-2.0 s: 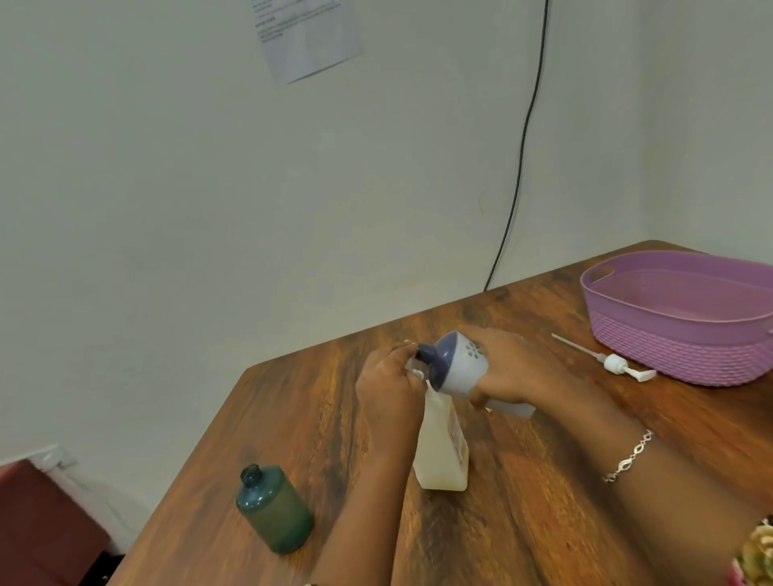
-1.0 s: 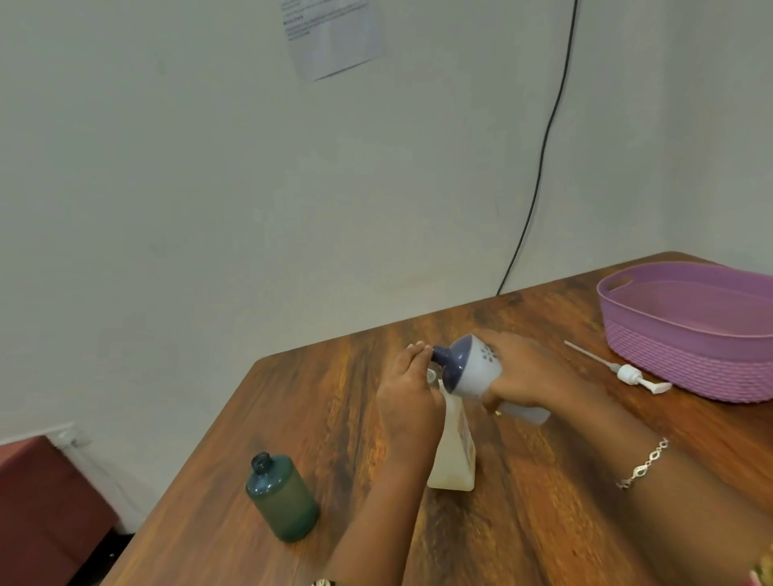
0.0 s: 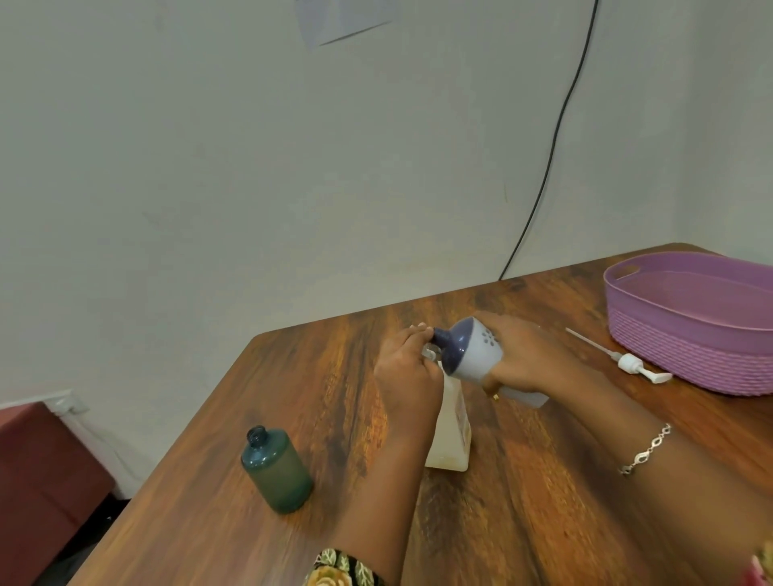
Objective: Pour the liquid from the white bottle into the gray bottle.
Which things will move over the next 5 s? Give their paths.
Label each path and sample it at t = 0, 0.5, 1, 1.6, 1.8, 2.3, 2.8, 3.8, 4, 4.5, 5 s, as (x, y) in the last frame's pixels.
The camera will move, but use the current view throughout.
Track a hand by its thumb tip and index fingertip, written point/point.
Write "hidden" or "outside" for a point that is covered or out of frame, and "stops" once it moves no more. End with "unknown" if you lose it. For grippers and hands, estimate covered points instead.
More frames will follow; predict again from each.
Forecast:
left hand: (418, 346)/(432, 330) (416, 345)/(427, 327) (418, 350)/(428, 329) (415, 350)/(420, 312) (414, 367)/(424, 326) (416, 355)/(420, 313) (417, 364)/(424, 310) (479, 374)/(439, 326) (477, 380)/(437, 316) (470, 399)/(431, 314) (460, 409)/(429, 317)

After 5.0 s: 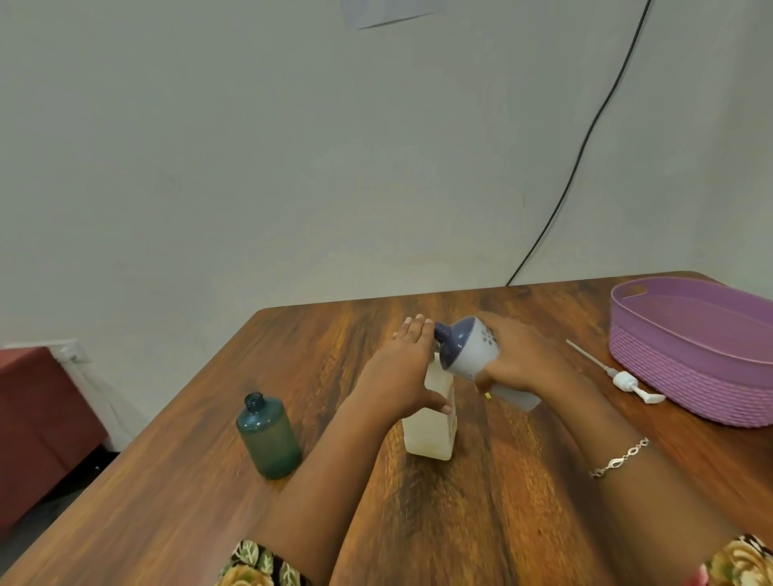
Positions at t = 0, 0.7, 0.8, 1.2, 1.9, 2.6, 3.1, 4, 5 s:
left hand: (454, 400)/(435, 308) (442, 376)/(436, 300) (443, 373)/(439, 306) (447, 374)/(443, 315) (430, 356)/(445, 313) (443, 357)/(419, 299) (427, 341)/(416, 307) (451, 343)/(438, 299) (463, 365)/(430, 314)
right hand: (469, 384)/(468, 322) (468, 375)/(466, 319) (471, 376)/(466, 321) (469, 374)/(466, 318) (473, 379)/(468, 324) (458, 378)/(462, 322) (463, 375)/(462, 315) stops

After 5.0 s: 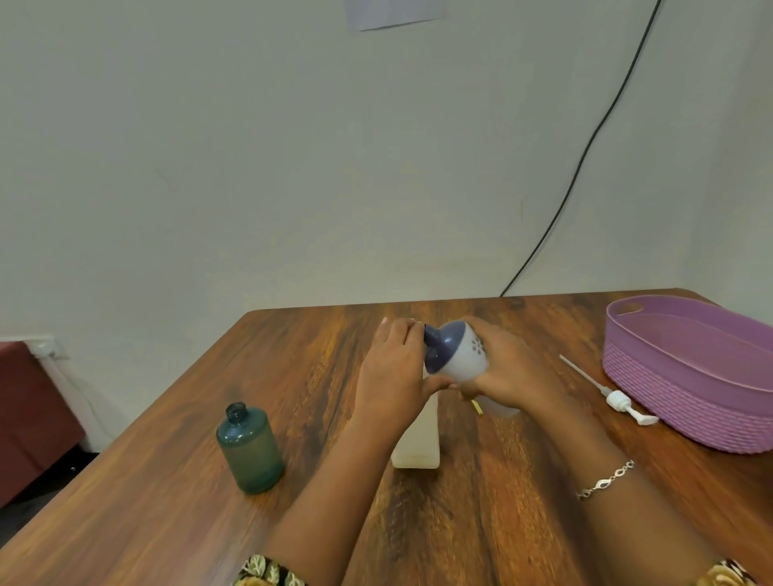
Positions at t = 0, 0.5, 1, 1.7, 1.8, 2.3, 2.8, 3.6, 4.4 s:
white pump bottle: (419, 419) (421, 420) (424, 428) (426, 433) (427, 436) (425, 434) (425, 432) (421, 422) (420, 421)
left hand: (455, 382)/(424, 328) (470, 394)/(418, 329) (485, 393)/(415, 340) (483, 389)/(417, 343) (483, 391)/(416, 343) (481, 391)/(416, 344) (481, 396)/(416, 344) (469, 404)/(419, 328) (473, 392)/(418, 341)

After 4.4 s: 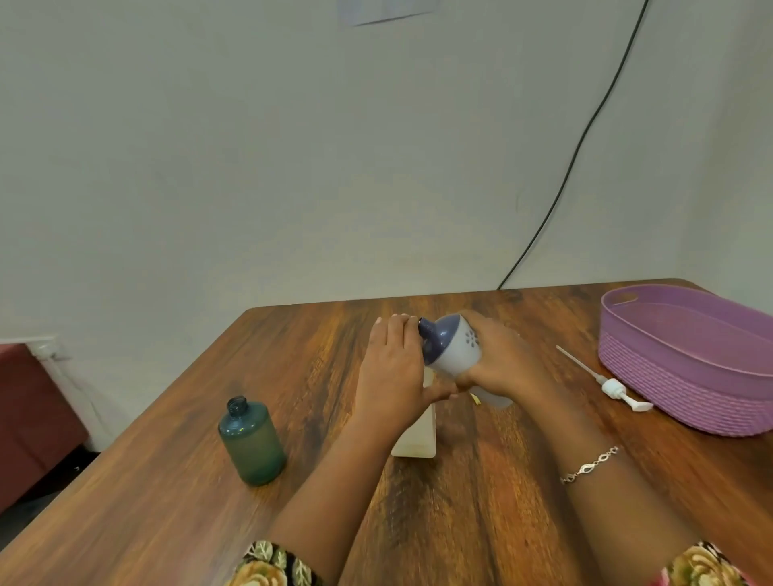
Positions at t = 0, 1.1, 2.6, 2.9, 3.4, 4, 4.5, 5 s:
left hand: (469, 380)/(415, 332) (450, 390)/(409, 332) (467, 364)/(418, 317) (476, 382)/(416, 349) (465, 396)/(431, 319) (449, 384)/(428, 313) stops

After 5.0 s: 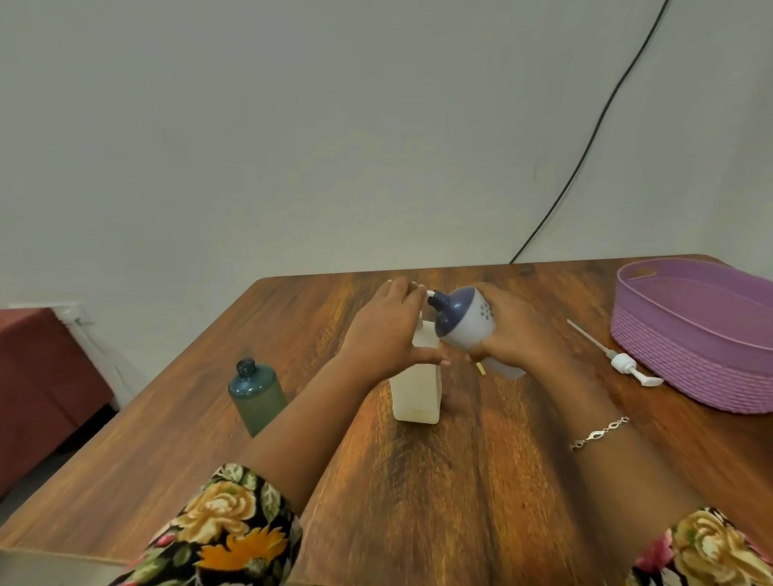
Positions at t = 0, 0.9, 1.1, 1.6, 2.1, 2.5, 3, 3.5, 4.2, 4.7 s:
left hand: (454, 349)/(433, 278) (449, 340)/(433, 279) (452, 340)/(432, 274) (452, 353)/(432, 278) (450, 342)/(433, 282) (451, 332)/(428, 288) (451, 348)/(422, 294) (451, 343)/(418, 294) (462, 311)/(420, 301) (419, 297)/(418, 301)

